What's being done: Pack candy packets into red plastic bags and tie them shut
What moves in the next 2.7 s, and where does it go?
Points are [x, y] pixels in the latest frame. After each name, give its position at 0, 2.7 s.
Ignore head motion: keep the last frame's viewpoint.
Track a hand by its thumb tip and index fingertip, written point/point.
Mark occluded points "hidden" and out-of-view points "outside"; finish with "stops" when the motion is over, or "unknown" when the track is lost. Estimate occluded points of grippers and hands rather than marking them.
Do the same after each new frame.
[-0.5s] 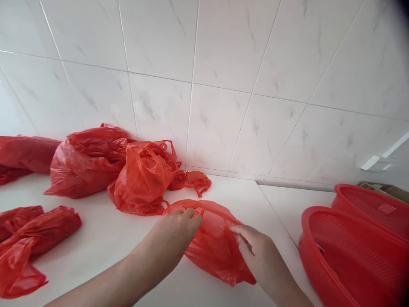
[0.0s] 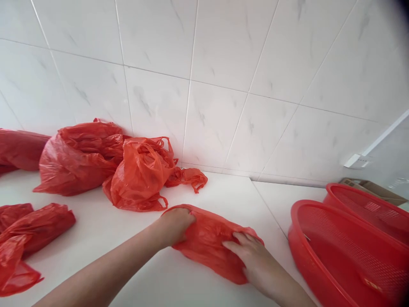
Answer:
left hand: [182, 233]/[190, 230] [180, 228]/[181, 219]
right hand: [249, 266]/[222, 245] [313, 220]/[314, 219]

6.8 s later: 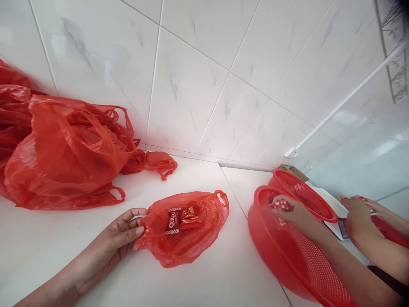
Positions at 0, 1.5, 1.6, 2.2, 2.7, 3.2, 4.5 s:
red plastic bag: [184, 229] [185, 231] [184, 232] [186, 231] [196, 192] [194, 205] [177, 218]
red polka-dot candy packet: [281, 206] [174, 235] [174, 235] [174, 235] hidden hidden hidden
red and orange candy packet: hidden hidden [271, 208] [186, 218] hidden hidden hidden
left hand: [146, 225]/[149, 213] [144, 229]/[146, 217] [145, 228]/[147, 216] [146, 228]/[143, 212] [171, 179]/[166, 159] [128, 168]/[146, 150] [161, 197]/[159, 191]

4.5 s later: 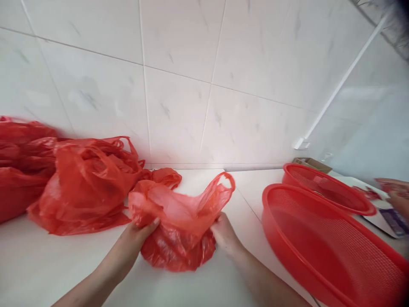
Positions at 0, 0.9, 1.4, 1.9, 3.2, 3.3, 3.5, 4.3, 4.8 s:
red plastic bag: [179, 229] [188, 217] [184, 212] [192, 210] [195, 214] [198, 208] [196, 220] [188, 224] [193, 223]
left hand: [161, 209]/[161, 204] [149, 210]/[153, 207] [152, 210]/[156, 207] [169, 239]/[180, 218] [180, 244]/[166, 209] [183, 238]/[176, 210] [178, 215]/[198, 195] [136, 201]/[141, 210] [137, 215]/[129, 228]
right hand: [202, 215]/[201, 216] [217, 202]/[219, 198] [172, 251]/[171, 232] [174, 229]/[188, 207] [201, 189]/[223, 168] [195, 190]/[219, 165] [205, 179]/[205, 179] [236, 171]/[239, 173] [242, 168]/[246, 172]

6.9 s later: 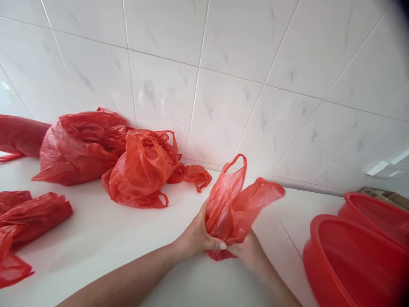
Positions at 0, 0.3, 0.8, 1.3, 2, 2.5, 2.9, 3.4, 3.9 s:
red plastic bag: [230, 220] [217, 217] [213, 223] [208, 242] [206, 245] [208, 253] [207, 253] [208, 254] [213, 258]
left hand: [230, 250]/[219, 198] [213, 211]/[213, 213] [211, 211]/[214, 206] [210, 217]/[216, 212] [205, 208]/[205, 220] unknown
right hand: [225, 245]/[227, 223] [218, 221]/[218, 218] [230, 204]/[226, 199] [218, 217]/[218, 218] [221, 215]/[216, 211] [207, 221]/[211, 229] [214, 218]/[212, 220] [212, 224]/[216, 210] [217, 232]/[210, 223]

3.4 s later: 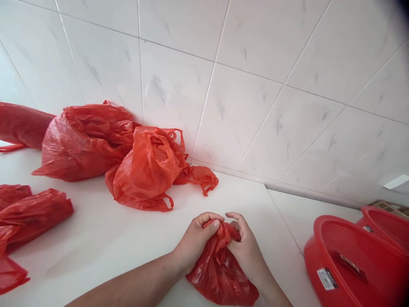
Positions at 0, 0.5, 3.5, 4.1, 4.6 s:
red plastic bag: [220, 271] [225, 276] outside outside outside
red plastic bag: [202, 177] [202, 177] [202, 177] [201, 208] [223, 241]
left hand: [221, 222]/[224, 224] [211, 243]/[218, 242] outside [179, 243]/[197, 224] [188, 221]/[197, 220]
right hand: [222, 234]/[225, 217] [227, 243]/[219, 232] [206, 211]/[208, 194] [211, 230]/[202, 224] [270, 243]/[263, 231]

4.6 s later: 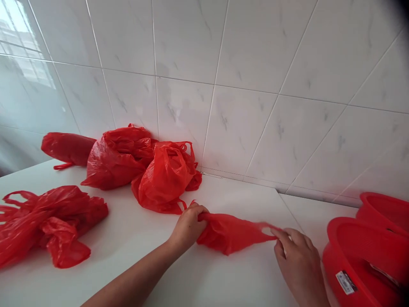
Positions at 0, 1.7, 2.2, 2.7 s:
red plastic bag: [230, 233] [226, 246] [229, 254] [233, 263]
left hand: [201, 221]/[209, 220] [241, 278]/[258, 292] [205, 250]/[218, 221] [222, 280]/[237, 256]

